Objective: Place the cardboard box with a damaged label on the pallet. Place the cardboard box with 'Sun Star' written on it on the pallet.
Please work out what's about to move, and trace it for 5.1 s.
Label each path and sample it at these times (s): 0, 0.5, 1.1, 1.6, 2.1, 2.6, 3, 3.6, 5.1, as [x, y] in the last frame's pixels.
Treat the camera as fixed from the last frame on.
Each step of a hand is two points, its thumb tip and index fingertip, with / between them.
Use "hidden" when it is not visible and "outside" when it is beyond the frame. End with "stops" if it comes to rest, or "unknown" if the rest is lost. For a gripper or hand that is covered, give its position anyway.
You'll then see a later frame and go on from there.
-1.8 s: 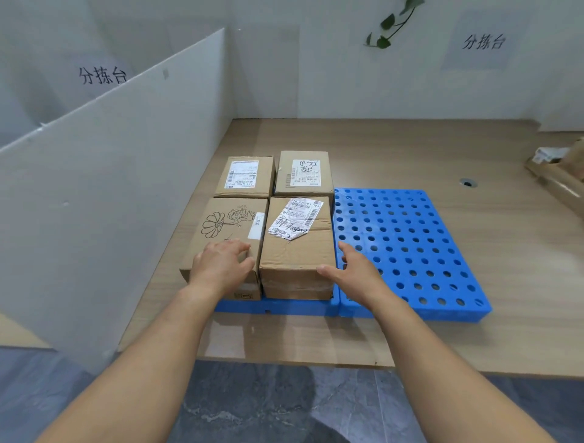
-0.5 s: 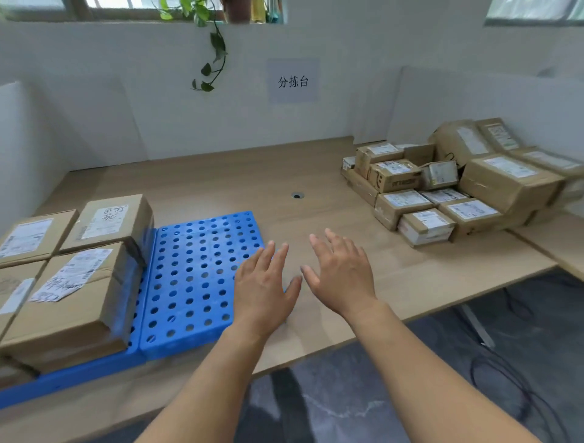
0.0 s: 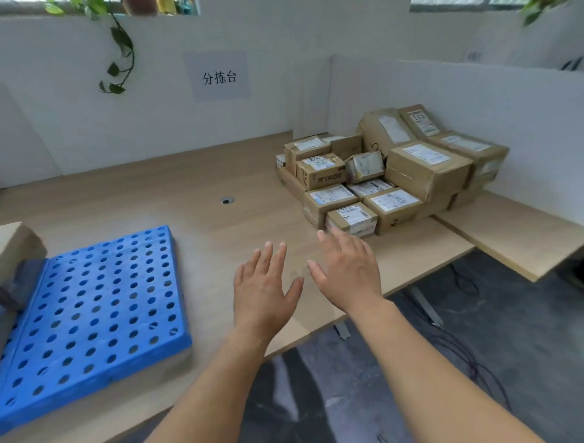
cardboard box marked 'Sun Star': [427, 170] [427, 170] [427, 170] [427, 166] [424, 170] [426, 156] [404, 151] [334, 161] [124, 239]
left hand: [300, 270]/[279, 234] [393, 220]/[376, 193] [428, 173]/[411, 155] [442, 161]/[417, 159] [438, 166]/[430, 167] [448, 176]/[432, 155] [431, 178]/[410, 154] [362, 207]/[332, 173] [116, 280]/[81, 258]
right hand: [309, 258]/[321, 225] [401, 215]/[412, 200] [439, 169]/[445, 159] [464, 157]/[468, 153] [464, 167]/[459, 169] [469, 168]/[463, 149] [453, 172]/[443, 145] [390, 191]/[378, 153] [161, 254]/[150, 224]

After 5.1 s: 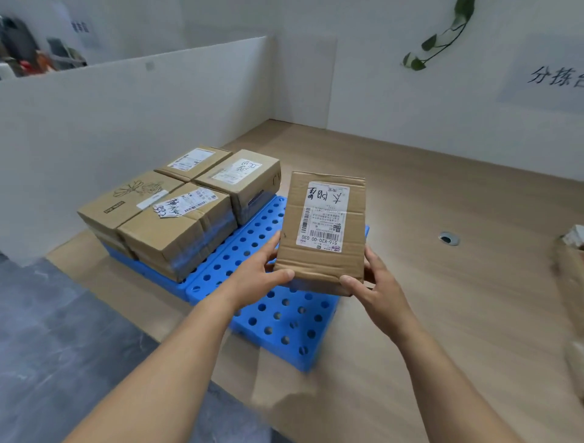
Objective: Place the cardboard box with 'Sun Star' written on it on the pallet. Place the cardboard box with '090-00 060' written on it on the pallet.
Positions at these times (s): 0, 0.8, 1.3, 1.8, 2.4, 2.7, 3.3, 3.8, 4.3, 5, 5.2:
cardboard box marked 'Sun Star': [323, 230] [304, 224] [295, 206] [289, 201] stops
left hand: [290, 272]/[282, 229] [270, 225]/[271, 206] [245, 181]/[250, 168] [243, 187]/[249, 176] [238, 184]/[246, 170] [253, 187]/[261, 171] [312, 272]/[319, 261] outside/[544, 373] outside outside outside
right hand: [340, 277]/[353, 240] [304, 237]/[317, 222] [287, 212]/[304, 202] [278, 206]/[294, 198] [277, 203]/[306, 193] [281, 200]/[298, 186] [339, 299]/[358, 292] outside outside outside outside

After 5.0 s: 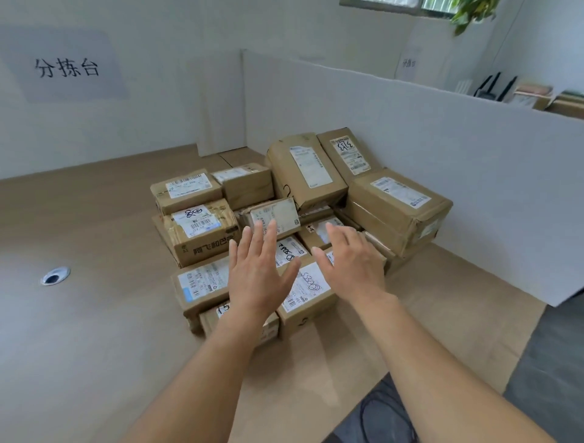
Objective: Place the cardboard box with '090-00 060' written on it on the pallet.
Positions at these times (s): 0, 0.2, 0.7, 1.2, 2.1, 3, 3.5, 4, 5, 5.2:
cardboard box labelled '090-00 060': [306, 171] [306, 171] [306, 171] [305, 169] [297, 156] [290, 176] [215, 259] outside outside outside
left hand: [297, 252]/[269, 214] [298, 231]/[270, 196] [338, 200]/[308, 176] [310, 180]/[285, 170] [297, 180]/[279, 163] [313, 233]/[281, 187] [245, 372]/[176, 315] outside unknown
right hand: [316, 247]/[331, 225] [318, 224]/[329, 202] [349, 189]/[351, 174] [340, 171]/[339, 166] [331, 163]/[333, 155] [344, 217]/[338, 162] [302, 325]/[284, 233] outside unknown

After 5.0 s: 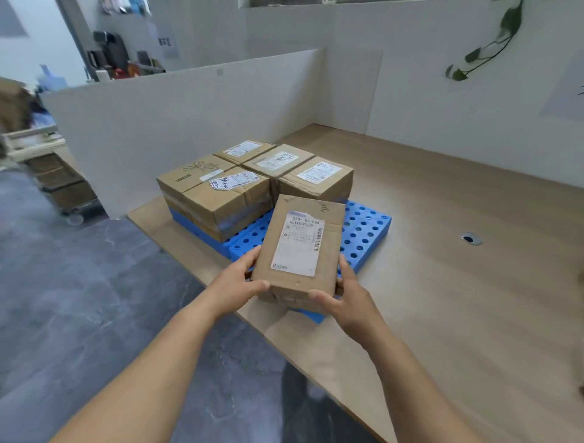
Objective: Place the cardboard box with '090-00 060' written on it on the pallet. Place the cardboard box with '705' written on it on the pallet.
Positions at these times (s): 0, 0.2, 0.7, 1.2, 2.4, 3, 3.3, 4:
cardboard box labelled '090-00 060': [299, 248] [292, 254] [281, 238] [268, 222] [264, 217] stops
left hand: [269, 281]/[266, 241] [258, 275]/[259, 242] [238, 232]/[245, 210] [216, 203]/[227, 197] [252, 208]/[263, 197] [335, 291]/[351, 252] [474, 423]/[490, 353] outside
right hand: [311, 290]/[340, 248] [295, 283]/[325, 249] [274, 257]/[303, 238] [252, 237]/[279, 223] [274, 221]/[292, 208] [358, 310]/[393, 292] [513, 441]/[574, 414] unknown

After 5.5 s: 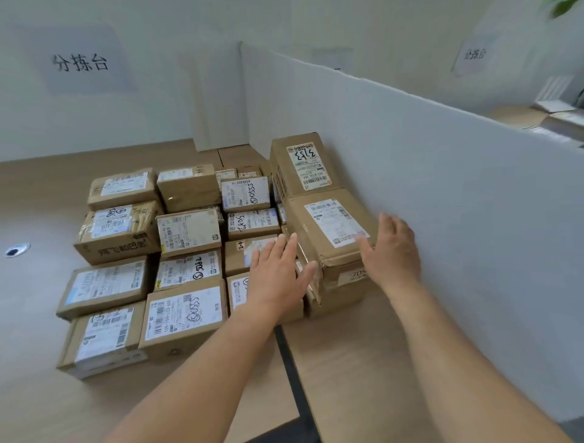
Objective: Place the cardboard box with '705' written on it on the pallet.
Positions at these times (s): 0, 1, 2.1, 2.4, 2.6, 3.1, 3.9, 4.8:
cardboard box marked '705': [336, 234] [295, 228] outside outside outside outside outside outside
left hand: [312, 258]/[292, 228] [289, 290]/[267, 244] outside outside outside outside outside outside
right hand: [360, 233]/[386, 211] [332, 273]/[337, 233] outside outside outside outside outside outside

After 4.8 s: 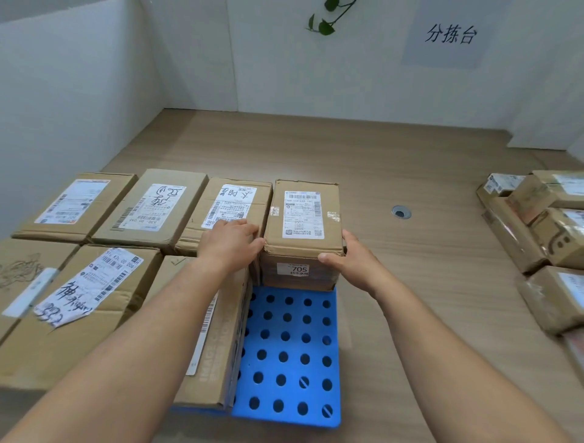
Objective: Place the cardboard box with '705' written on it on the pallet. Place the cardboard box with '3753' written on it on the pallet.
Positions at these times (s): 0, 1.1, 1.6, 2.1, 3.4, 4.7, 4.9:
cardboard box marked '705': [303, 228] [292, 223] [292, 223] [292, 223] hidden hidden hidden
left hand: [263, 235]/[257, 219] [428, 330]/[406, 310] outside outside outside outside outside
right hand: [319, 253]/[328, 231] [458, 343]/[465, 318] outside outside outside outside outside

